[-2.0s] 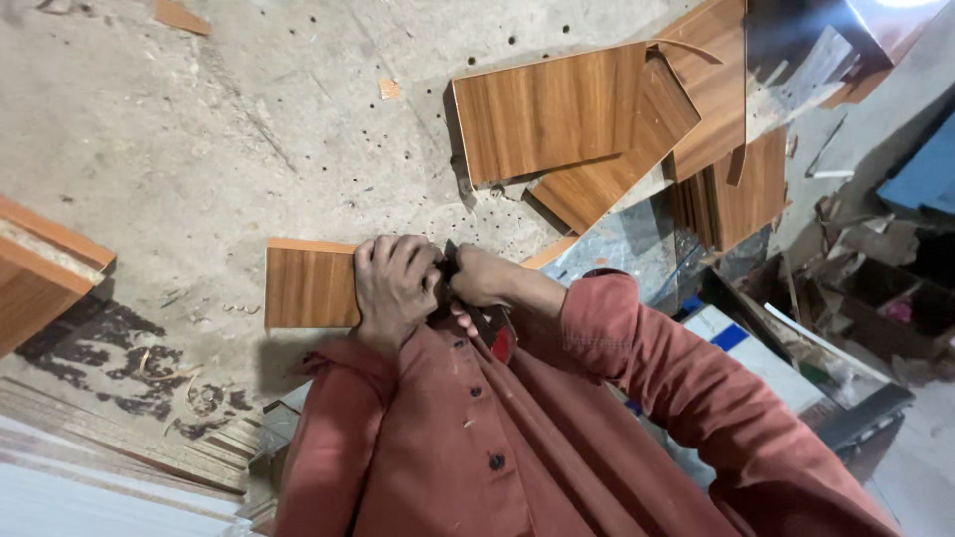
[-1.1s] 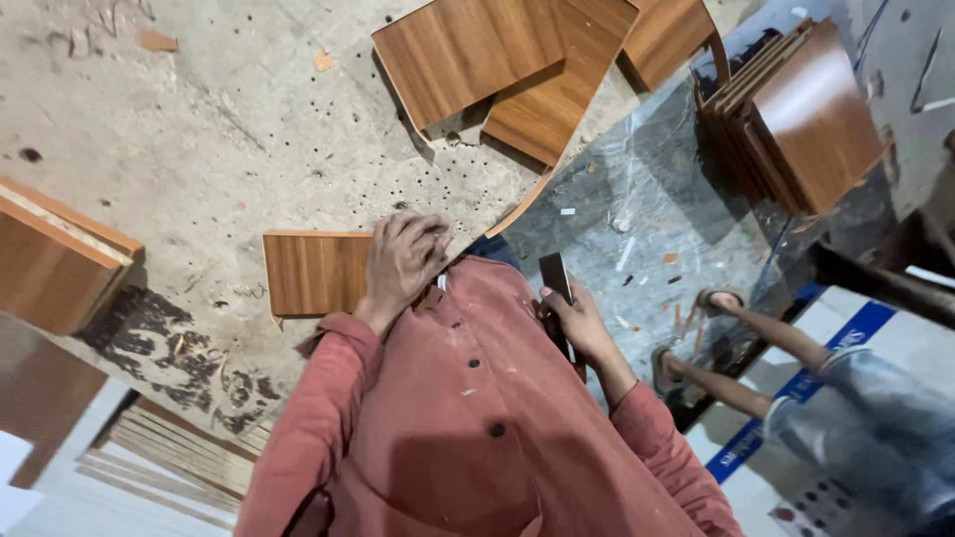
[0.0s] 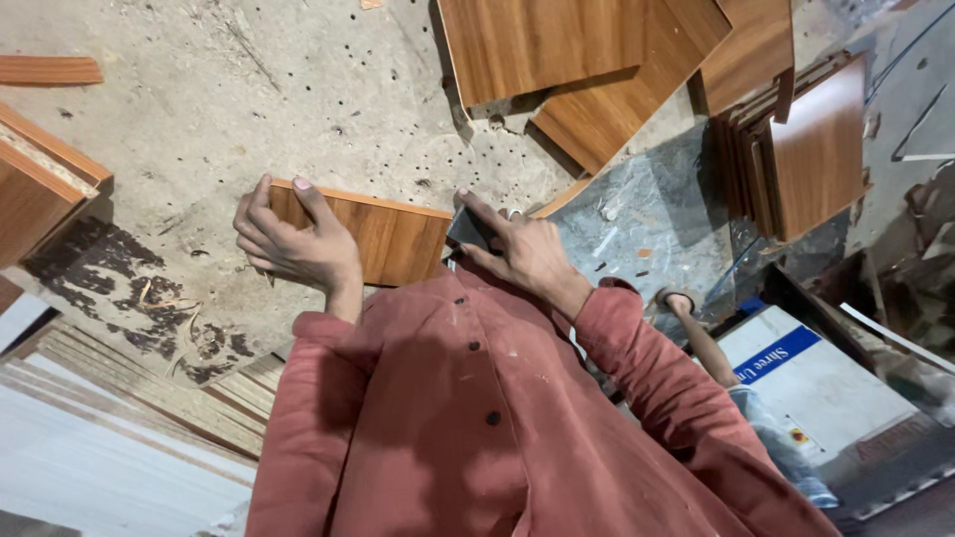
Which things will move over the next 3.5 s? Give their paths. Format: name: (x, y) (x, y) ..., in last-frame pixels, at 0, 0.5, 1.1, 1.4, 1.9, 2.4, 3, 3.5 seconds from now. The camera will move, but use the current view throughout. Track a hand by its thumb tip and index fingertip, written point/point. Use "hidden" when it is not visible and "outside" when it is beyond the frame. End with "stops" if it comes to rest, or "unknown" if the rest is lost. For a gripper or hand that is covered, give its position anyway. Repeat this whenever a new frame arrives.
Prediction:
wood-grain laminate panel: (363, 236) (365, 227) (367, 221) (345, 232) (349, 225) (358, 211) (366, 221) (364, 219)
steel plane blade with red end: (480, 236) (485, 237) (497, 231) (538, 219) (545, 209) (566, 60) (292, 80) (285, 101)
left hand: (301, 180)/(268, 182) (301, 176)/(271, 180) (329, 181)/(288, 175) (449, 235)/(448, 205) (453, 227)/(453, 205) (284, 171)/(251, 158) (312, 185)/(291, 164) (307, 177)/(292, 164)
right hand: (465, 252)/(466, 189) (470, 251)/(472, 193) (479, 252)/(466, 194) (516, 233)/(529, 202) (563, 245)/(575, 198) (530, 142)/(529, 125) (331, 135)/(314, 106) (320, 137)/(292, 104)

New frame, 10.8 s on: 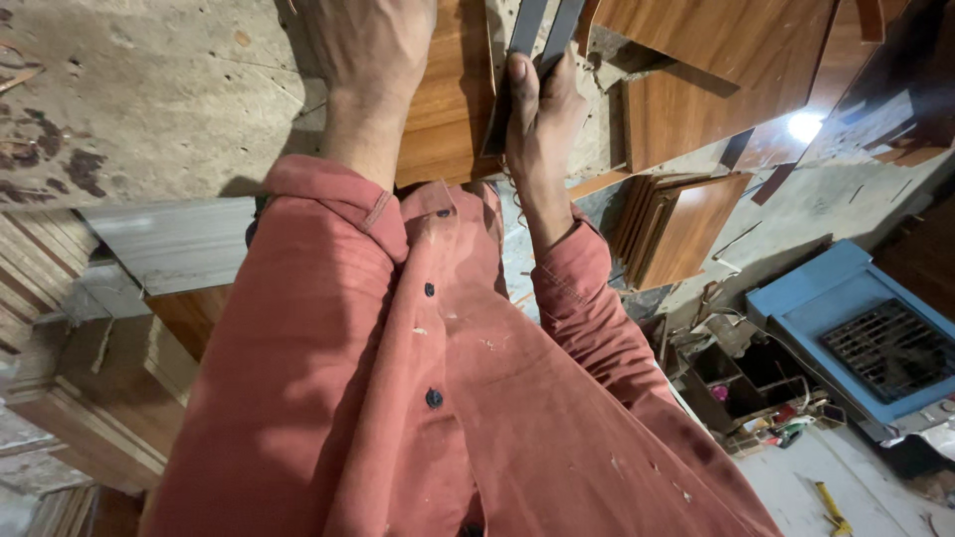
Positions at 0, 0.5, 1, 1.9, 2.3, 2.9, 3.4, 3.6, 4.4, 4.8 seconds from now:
wood-grain laminate panel: hidden hidden (406, 170) (406, 170) (406, 170) (404, 151) (375, 148) (368, 145) (353, 152) (351, 136)
steel plane blade with red end: (534, 52) (563, 250) (620, 298) (527, 275) (498, 249) (458, 219) (394, 64) (396, 56) (452, 135) (477, 132)
right hand: (518, 56)/(535, 36) (548, 246)/(556, 253) (639, 318)/(656, 312) (497, 272)/(558, 218) (473, 257)/(516, 205) (432, 225)/(482, 174) (366, 88)/outside (360, 66)/outside (421, 144)/(473, 82) (447, 151)/(461, 69)

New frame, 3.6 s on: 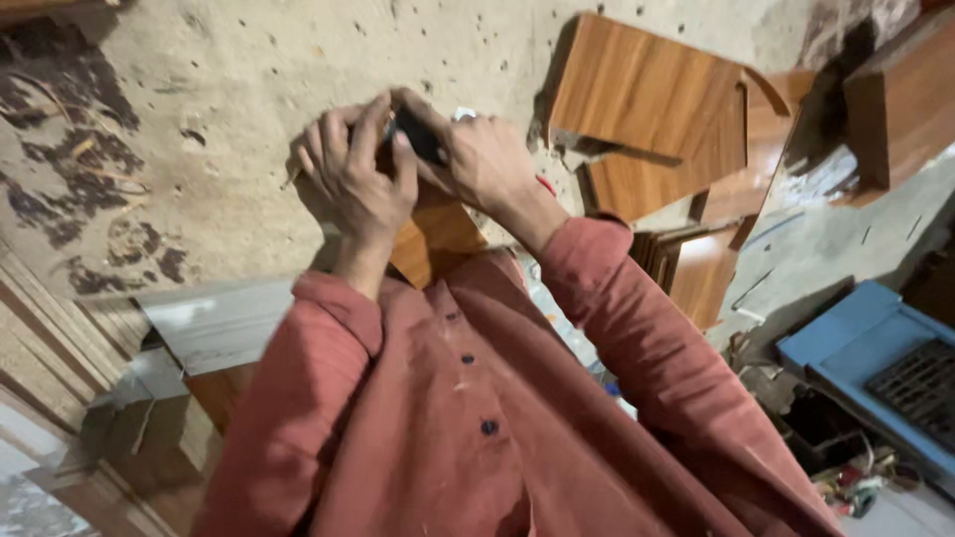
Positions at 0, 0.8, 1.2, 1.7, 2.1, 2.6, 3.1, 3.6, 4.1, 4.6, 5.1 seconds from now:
wood-grain laminate panel: (418, 212) (403, 219) (396, 208) (405, 203) (396, 217) (422, 198) (448, 213) (454, 204) (448, 200) (446, 171) (449, 174)
steel plane blade with red end: (430, 142) (480, 197) (500, 193) (446, 104) (504, 59) (584, 294) (517, 270) (513, 250) (532, 247) (504, 273) (517, 209)
left hand: (399, 134)/(383, 96) (464, 172)/(454, 158) (467, 190)/(466, 168) (464, 218)/(477, 205) (263, 206)/(229, 191) (473, 226)/(433, 119) (472, 158)/(456, 108) (475, 146)/(450, 112) (476, 139)/(453, 106) (507, 155)/(498, 103) (450, 101)/(409, 43)
right hand: (401, 152)/(402, 75) (455, 208)/(493, 153) (477, 211)/(483, 145) (374, 134)/(342, 75) (463, 91)/outside (620, 260)/(585, 235) (516, 269)/(528, 238) (515, 231)/(516, 223) (509, 220)/(502, 232) (509, 267)/(528, 222) (491, 218)/(536, 172)

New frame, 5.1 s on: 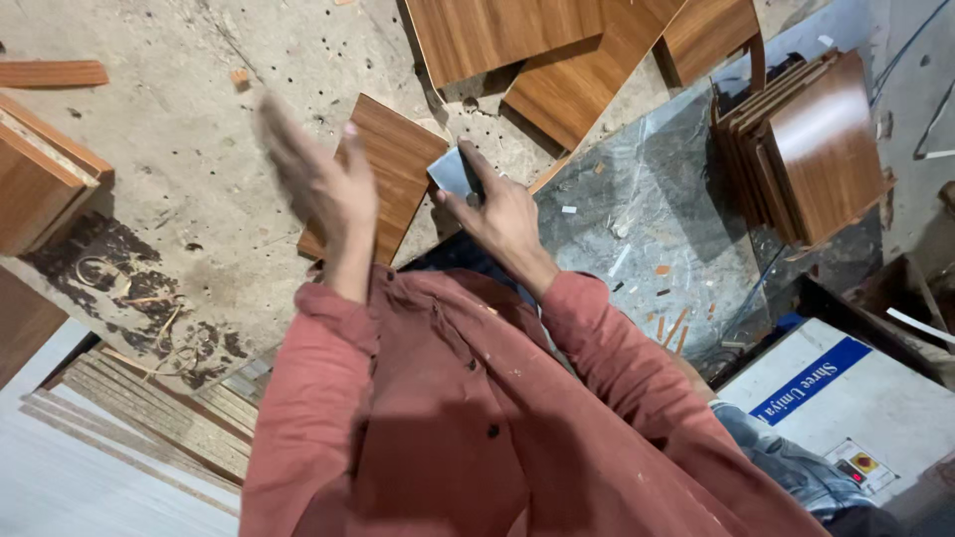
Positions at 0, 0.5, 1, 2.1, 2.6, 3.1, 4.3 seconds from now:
wood-grain laminate panel: (382, 182) (350, 191) (352, 194) (382, 194) (361, 199) (362, 226) (355, 190)
steel plane blade with red end: (463, 179) (439, 159) (432, 129) (613, 260) (448, 160) (443, 160) (461, 164)
left hand: (348, 123)/(280, 99) (375, 118)/(348, 103) (358, 134)/(349, 109) (375, 248)/(361, 276) (384, 122)/(374, 104) (417, 145)/(392, 123) (338, 142)/(247, 123)
right hand: (441, 200)/(463, 137) (424, 178)/(426, 116) (419, 161)/(403, 86) (568, 234)/(585, 197) (435, 182)/(435, 116) (430, 170)/(413, 109) (437, 183)/(396, 152)

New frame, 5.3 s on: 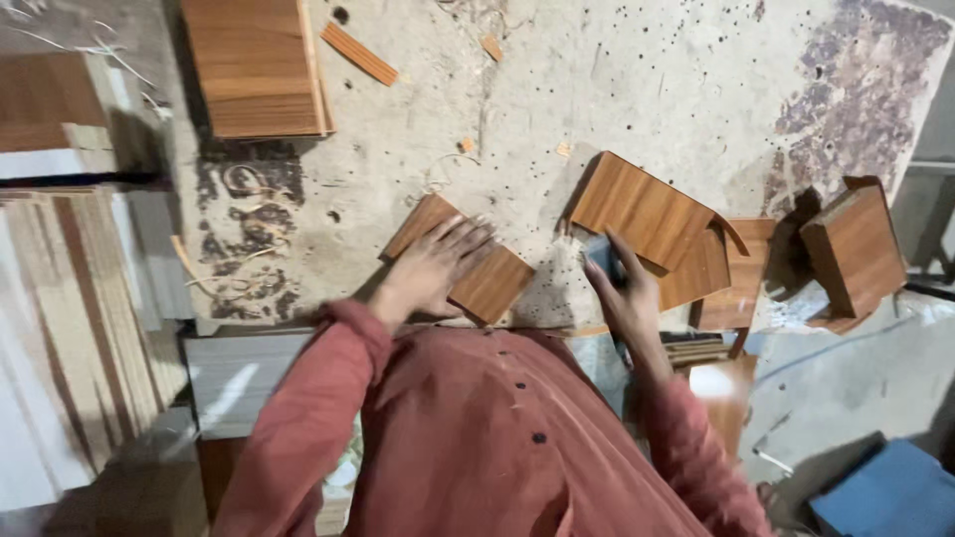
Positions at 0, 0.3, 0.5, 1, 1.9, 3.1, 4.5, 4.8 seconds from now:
wood-grain laminate panel: (460, 260) (505, 270) (369, 27) (268, 16) (256, 88) stops
steel plane blade with red end: (609, 276) (640, 398) (622, 429) (595, 435) (632, 436) (490, 348) (492, 359) (494, 351)
wood-grain laminate panel: (640, 212) (640, 212) (640, 212) (640, 212) (640, 212) (464, 213) (497, 246) (501, 255)
left hand: (468, 310)/(491, 232) (498, 311)/(518, 216) (431, 117)/(310, 20) (363, 32)/outside (525, 306)/(538, 263) (486, 284)/(496, 280) (488, 255)/(488, 246) (492, 208)/(491, 179)
right hand: (586, 269)/(609, 233) (632, 381)/(649, 375) (617, 415)/(637, 414) (582, 425)/(608, 417) (643, 413)/(639, 404) (487, 352)/(493, 325) (469, 355)/(504, 332) (471, 343)/(508, 323)

